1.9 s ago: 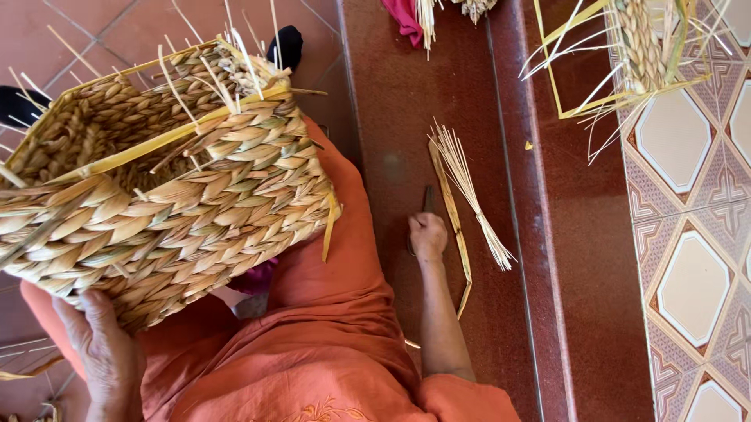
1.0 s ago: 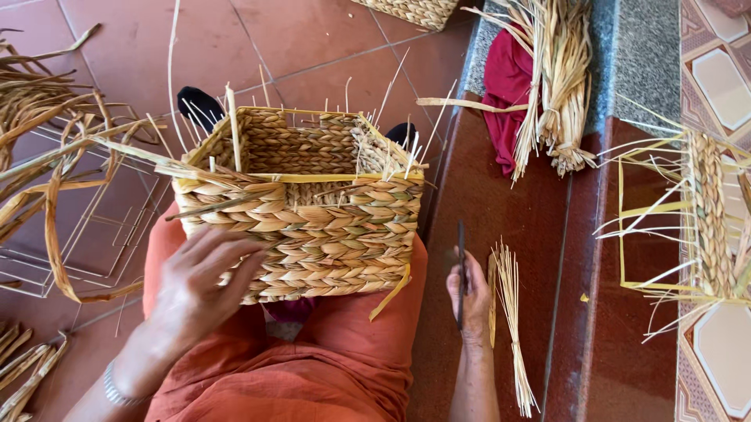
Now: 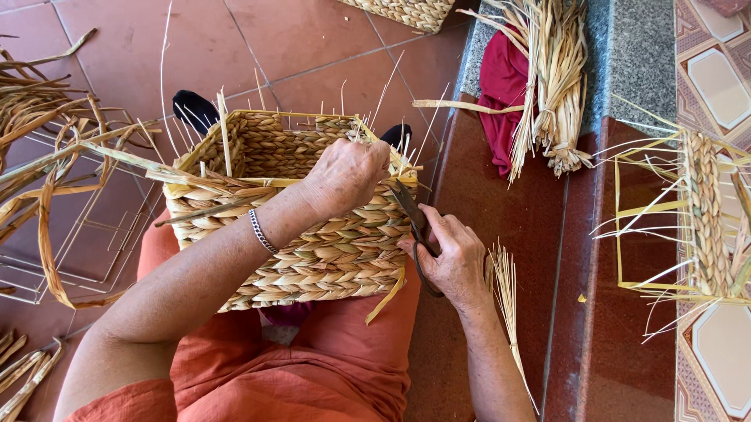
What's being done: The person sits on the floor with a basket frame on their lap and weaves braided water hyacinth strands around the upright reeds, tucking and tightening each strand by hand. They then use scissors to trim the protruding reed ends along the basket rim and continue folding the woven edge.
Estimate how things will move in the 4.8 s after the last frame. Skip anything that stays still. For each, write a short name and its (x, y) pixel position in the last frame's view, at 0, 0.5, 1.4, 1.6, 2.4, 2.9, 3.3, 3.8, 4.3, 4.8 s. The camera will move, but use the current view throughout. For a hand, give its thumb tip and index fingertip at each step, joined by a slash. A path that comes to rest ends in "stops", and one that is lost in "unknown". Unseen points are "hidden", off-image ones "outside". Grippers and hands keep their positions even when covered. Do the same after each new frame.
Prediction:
black metal scissors: (418, 229) (422, 220) (419, 208) (419, 208) (445, 211) (434, 208) (441, 204) (414, 213) (390, 211) (392, 209)
left hand: (383, 172)/(375, 166) (388, 160)/(381, 153) (395, 159)/(383, 154) (395, 159)/(383, 155) (402, 139)/(396, 137) (411, 147)/(401, 144) (385, 121)/(387, 117) (357, 153)/(347, 152) (363, 155)/(353, 152) (345, 132)/(344, 128)
right hand: (407, 243)/(423, 205) (404, 239)/(429, 197) (400, 221)/(419, 178) (397, 221)/(416, 177) (426, 227)/(449, 191) (416, 220)/(441, 200) (422, 221)/(441, 194) (394, 236)/(418, 192) (377, 231)/(401, 188) (376, 225)/(401, 185)

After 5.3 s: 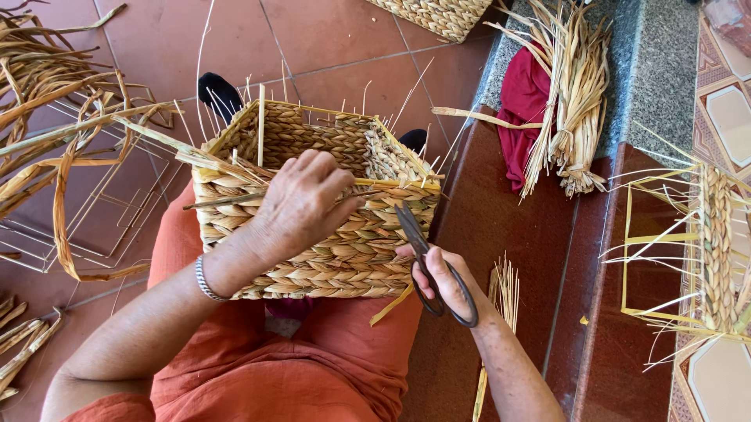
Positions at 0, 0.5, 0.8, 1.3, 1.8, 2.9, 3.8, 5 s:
black metal scissors: (425, 258) (409, 244) (408, 243) (410, 255) (413, 257) (431, 223) (425, 228) (416, 240)
left hand: (357, 200)/(344, 184) (365, 206)/(364, 201) (363, 205)/(364, 200) (359, 204)/(366, 190) (358, 212)/(361, 198) (365, 207)/(367, 202) (365, 205)/(367, 202) (380, 186)/(387, 182)
right hand: (438, 250)/(400, 251) (426, 234)/(382, 244) (424, 228)/(380, 242) (401, 264)/(396, 239) (400, 265)/(403, 235) (423, 224)/(403, 229) (420, 227)/(398, 228) (404, 259)/(412, 213)

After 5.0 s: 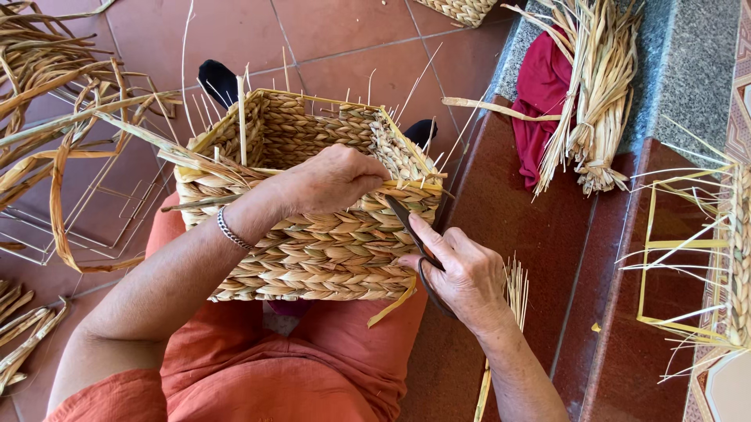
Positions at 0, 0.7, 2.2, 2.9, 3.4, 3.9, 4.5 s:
black metal scissors: (417, 244) (405, 237) (392, 265) (408, 281) (375, 282) (354, 282) (372, 284)
left hand: (379, 185)/(387, 180) (380, 189)/(389, 183) (359, 239)/(368, 230) (313, 278)/(325, 264) (312, 278)/(318, 267) (315, 269)/(313, 263) (301, 318)/(306, 306)
right hand: (403, 263)/(412, 215) (396, 250)/(402, 213) (379, 274)/(393, 243) (397, 298)/(410, 266) (374, 297)/(366, 270) (348, 295)/(350, 264) (365, 306)/(373, 266)

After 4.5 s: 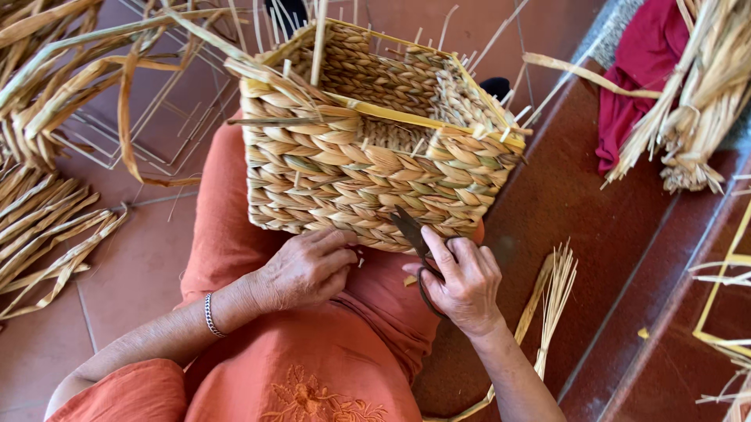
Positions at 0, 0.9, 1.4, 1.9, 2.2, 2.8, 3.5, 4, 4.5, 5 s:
woven water hyacinth basket: (373, 141) (374, 135) (375, 132) (372, 131) (375, 130) (380, 131) (368, 132) (363, 129) (366, 130) (358, 118)
black metal scissors: (419, 246) (395, 235) (392, 229) (393, 228) (394, 230) (380, 232) (380, 146) (380, 145) (381, 149) (377, 153)
left hand: (341, 266)/(349, 255) (332, 198)/(325, 193) (338, 204)/(331, 199) (334, 202)/(327, 198) (332, 222)/(323, 221) (304, 184)/(295, 178) (349, 60)/(343, 45) (351, 18)/outside (307, 57)/(308, 59) (273, 113)/(269, 106)
right hand: (407, 267)/(424, 228) (411, 225)/(374, 218) (403, 219)/(368, 214) (405, 219)/(367, 213) (400, 223)/(370, 215) (398, 236)/(360, 220) (365, 163)/(370, 104) (366, 163)/(372, 106) (370, 169)/(376, 112) (367, 176)/(375, 122)

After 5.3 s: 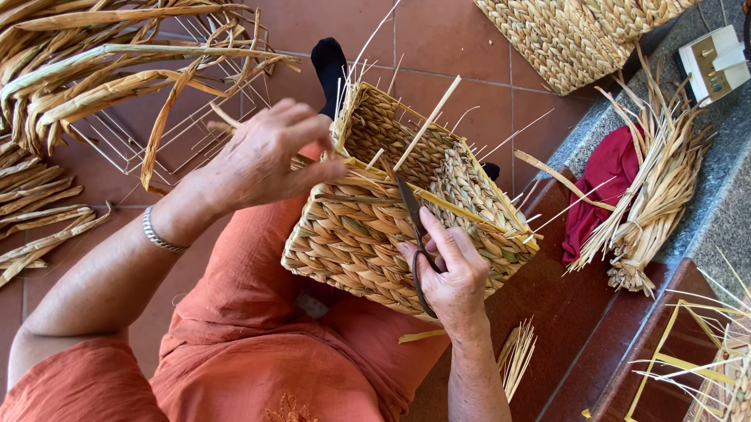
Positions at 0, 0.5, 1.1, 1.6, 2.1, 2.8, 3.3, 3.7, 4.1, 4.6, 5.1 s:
black metal scissors: (418, 234) (414, 237) (425, 242) (425, 227) (422, 224) (437, 225) (493, 230) (522, 230) (460, 233) (449, 231) (440, 226)
flat pale reed strip: (427, 123) (427, 123) (427, 123) (427, 123) (429, 113) (413, 104) (270, 214) (312, 247) (310, 265) stops
left hand: (342, 175)/(328, 153) (412, 149)/(406, 139) (406, 158)/(403, 145) (374, 181)/(369, 144) (413, 156)/(413, 122) (421, 125)/(411, 118) (355, 195)/(361, 177) (370, 212)/(368, 177) (354, 213)/(363, 187) stops
right hand: (399, 249)/(422, 211) (405, 250)/(417, 211) (406, 255)/(428, 207) (395, 246)/(432, 194) (399, 235)/(431, 188) (416, 239)/(445, 193) (491, 259)/(479, 183) (539, 228)/(497, 194) (424, 253)/(471, 214) (420, 244)/(461, 201) (419, 240)/(462, 204)

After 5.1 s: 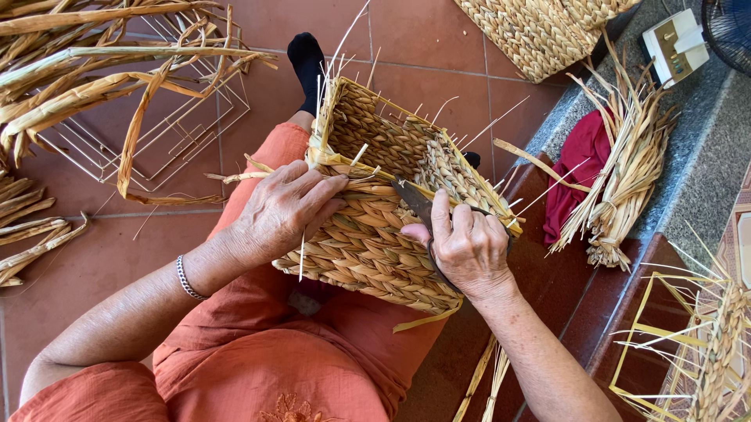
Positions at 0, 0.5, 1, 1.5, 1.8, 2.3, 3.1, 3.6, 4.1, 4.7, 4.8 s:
black metal scissors: (425, 213) (426, 217) (424, 215) (423, 215) (422, 213) (431, 195) (390, 177) (552, 284) (463, 319) (482, 319) (482, 319)
flat pale reed strip: (302, 258) (300, 260) (299, 260) (305, 259) (303, 258) (310, 257) (314, 257) (192, 220) hidden hidden hidden
left hand: (339, 205)/(344, 179) (339, 206)/(343, 180) (338, 206)/(342, 180) (334, 204)/(350, 163) (327, 206)/(350, 178) (328, 211)/(353, 181) (333, 208)/(355, 179) (241, 195)/(231, 174) (301, 199)/(311, 181) (321, 229)/(319, 205) (311, 215)/(312, 198)
right hand: (405, 229)/(445, 190) (406, 239)/(441, 189) (401, 231)/(446, 189) (402, 240)/(445, 189) (400, 232)/(444, 189) (410, 217)/(438, 171) (376, 194)/(417, 176) (530, 276)/(557, 274) (458, 321)/(482, 316) (425, 236)/(436, 231) (394, 219)/(404, 205)

